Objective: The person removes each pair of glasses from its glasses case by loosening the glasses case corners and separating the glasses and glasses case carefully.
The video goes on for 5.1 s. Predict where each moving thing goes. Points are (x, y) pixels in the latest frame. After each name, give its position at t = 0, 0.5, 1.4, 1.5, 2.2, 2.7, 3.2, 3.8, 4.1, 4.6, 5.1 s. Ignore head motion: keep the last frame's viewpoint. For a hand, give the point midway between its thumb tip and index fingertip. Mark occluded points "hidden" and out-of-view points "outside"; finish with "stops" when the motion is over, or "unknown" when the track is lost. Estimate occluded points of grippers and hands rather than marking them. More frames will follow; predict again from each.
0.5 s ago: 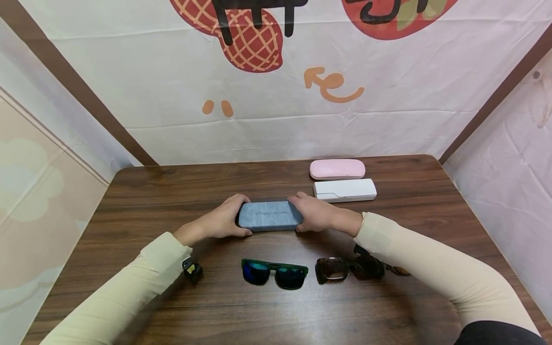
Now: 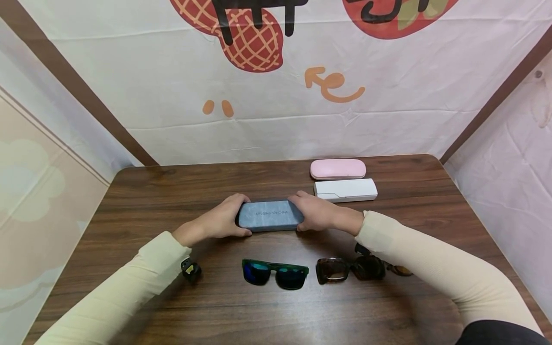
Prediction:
blue-grey glasses case: (270, 215) (270, 215) (278, 216) (279, 216) (288, 219) (295, 219) (303, 220) (315, 220) (321, 220) (332, 219) (342, 217)
left hand: (241, 217) (240, 217) (246, 219) (248, 219) (255, 223) (262, 222) (269, 223) (280, 223) (285, 224) (296, 224) (307, 221)
right hand: (281, 213) (281, 212) (288, 212) (290, 213) (298, 216) (305, 217) (313, 217) (325, 217) (330, 217) (339, 216) (350, 213)

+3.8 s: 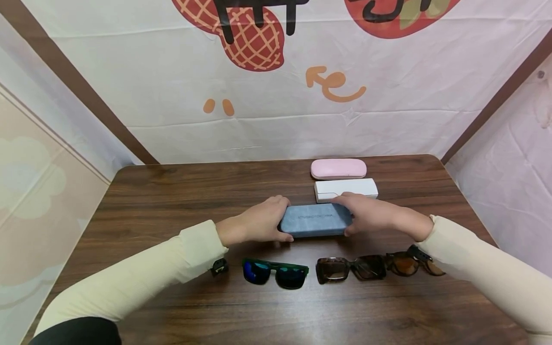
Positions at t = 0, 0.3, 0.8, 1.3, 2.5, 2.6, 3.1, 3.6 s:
blue-grey glasses case: (316, 219) (322, 219) (333, 219) (342, 217) (357, 218) (357, 218) (357, 217) hidden
left hand: (280, 223) (286, 223) (296, 224) (307, 220) (321, 223) stops
right hand: (325, 217) (330, 216) (340, 216) (350, 213) (363, 216) stops

